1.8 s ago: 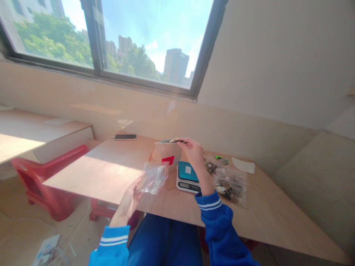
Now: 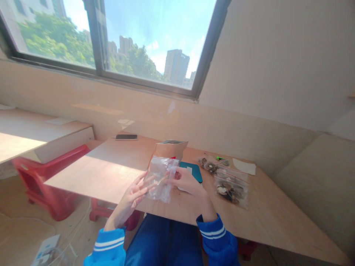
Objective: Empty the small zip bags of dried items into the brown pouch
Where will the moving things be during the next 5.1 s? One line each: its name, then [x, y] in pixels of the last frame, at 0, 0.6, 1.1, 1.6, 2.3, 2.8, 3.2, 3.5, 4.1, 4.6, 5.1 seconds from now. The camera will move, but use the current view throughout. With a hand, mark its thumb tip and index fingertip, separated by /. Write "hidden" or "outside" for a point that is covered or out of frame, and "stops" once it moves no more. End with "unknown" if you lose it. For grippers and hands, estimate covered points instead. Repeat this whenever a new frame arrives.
small clear zip bag: [161, 179] [122, 178] [119, 177] [125, 170] [122, 173] stops
small clear zip bag: [231, 186] [231, 186] [231, 186] [232, 186] [244, 176] [171, 189] [173, 196] [173, 196] [187, 189] [175, 188] [174, 197]
left hand: [149, 187]/[148, 171] [114, 183]/[110, 174] [124, 186]/[129, 183] [127, 172]/[130, 168] [189, 197]/[193, 198] [169, 187]/[167, 194] [171, 189]/[170, 199] [174, 193]/[171, 203] [169, 189]/[169, 180] [160, 181]/[160, 173] [162, 183]/[167, 180]
right hand: [166, 177]/[168, 177] [177, 144]/[176, 136] [223, 171]/[219, 169] [236, 180]/[235, 179] [237, 166]/[233, 168] [169, 194]/[170, 200] [175, 194]/[178, 200] [185, 186]/[185, 193] [203, 174]/[203, 175] [187, 189]/[183, 183] [173, 196]/[167, 193]

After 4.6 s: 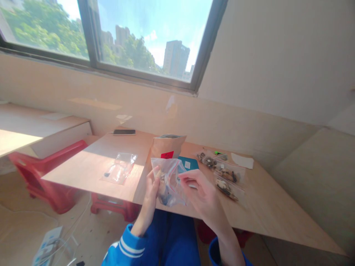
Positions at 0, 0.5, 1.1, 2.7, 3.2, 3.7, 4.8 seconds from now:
small clear zip bag: [170, 182] [170, 191] [168, 192] hidden hidden hidden [157, 177]
pinch of dark dried pieces: hidden hidden [167, 189] [177, 158] [175, 136] hidden hidden
left hand: [157, 175]/[158, 167] [159, 177]/[165, 175] [158, 178]/[163, 179] unknown
right hand: [184, 182]/[180, 177] [171, 190]/[164, 186] [169, 193]/[164, 191] [177, 160]/[179, 156] [173, 135]/[170, 131] [174, 138]/[168, 137] [159, 178]/[158, 177]

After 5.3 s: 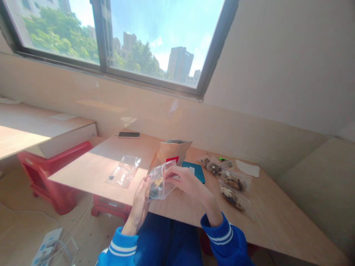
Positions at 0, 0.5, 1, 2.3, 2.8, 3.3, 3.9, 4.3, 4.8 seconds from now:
small clear zip bag: [161, 182] [157, 177] [156, 177] [167, 177] [166, 174] [169, 177] [163, 173] [160, 173] [157, 172]
pinch of dried slices: [159, 182] [176, 155] [179, 138] hidden hidden hidden hidden hidden hidden
bunch of tan and dark dried pieces: hidden hidden hidden hidden hidden [166, 179] [174, 167] [185, 139] [179, 139]
left hand: [150, 179]/[151, 175] [146, 179]/[149, 173] [146, 177]/[148, 174] [157, 181]/[154, 171] [153, 178]/[152, 172] [151, 180]/[152, 176] [147, 177]/[147, 173] [144, 177]/[143, 172] [143, 176]/[142, 171]
right hand: [167, 179]/[163, 181] [181, 158]/[181, 155] [180, 138]/[181, 139] unknown

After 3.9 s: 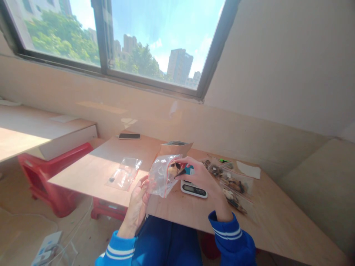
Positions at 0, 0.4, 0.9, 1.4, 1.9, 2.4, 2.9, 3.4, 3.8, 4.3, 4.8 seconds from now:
small clear zip bag: [165, 175] [162, 176] [159, 174] [157, 175] [148, 173] [162, 177] [125, 171] [130, 170] [128, 173] [127, 176] [127, 176]
small clear zip bag: [236, 202] [236, 202] [236, 202] [236, 202] [236, 202] [236, 202] [236, 202] [236, 202] [225, 204] [207, 207] [171, 196]
bunch of tan and dark dried pieces: [176, 169] [187, 141] [180, 141] hidden hidden hidden hidden hidden hidden hidden hidden
left hand: [148, 179]/[148, 175] [145, 180]/[145, 174] [144, 178]/[143, 174] [142, 179]/[140, 173] [137, 183]/[136, 171] [149, 184]/[147, 174] [112, 182]/[110, 175] [129, 170]/[129, 165] [137, 173]/[136, 168] [196, 203]/[200, 207] [176, 196]/[175, 206]
right hand: [176, 177]/[173, 164] [184, 145]/[186, 138] [180, 145]/[179, 136] [184, 145]/[177, 145] [175, 149]/[170, 150] [170, 156]/[168, 163] [216, 177]/[215, 178] unknown

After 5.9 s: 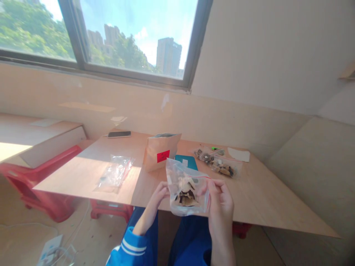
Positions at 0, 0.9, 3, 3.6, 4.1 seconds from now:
small clear zip bag: [187, 189] [175, 187] [147, 175] [146, 175] hidden
left hand: [164, 189]/[173, 189] [169, 188]/[170, 180] [135, 175]/[144, 171] [136, 176]/[144, 170] unknown
right hand: [209, 180]/[207, 188] [180, 191]/[179, 176] [171, 127]/[171, 125] [166, 130]/[167, 123] [162, 131]/[162, 132]

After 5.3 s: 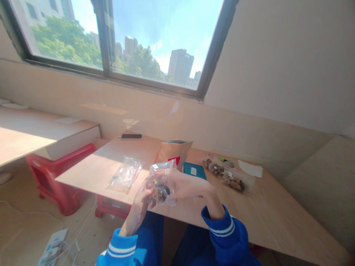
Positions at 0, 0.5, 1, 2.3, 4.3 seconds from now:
small clear zip bag: hidden [162, 180] [162, 179] [150, 172] [171, 184]
pinch of dark dried pieces: hidden hidden [165, 180] [179, 142] hidden

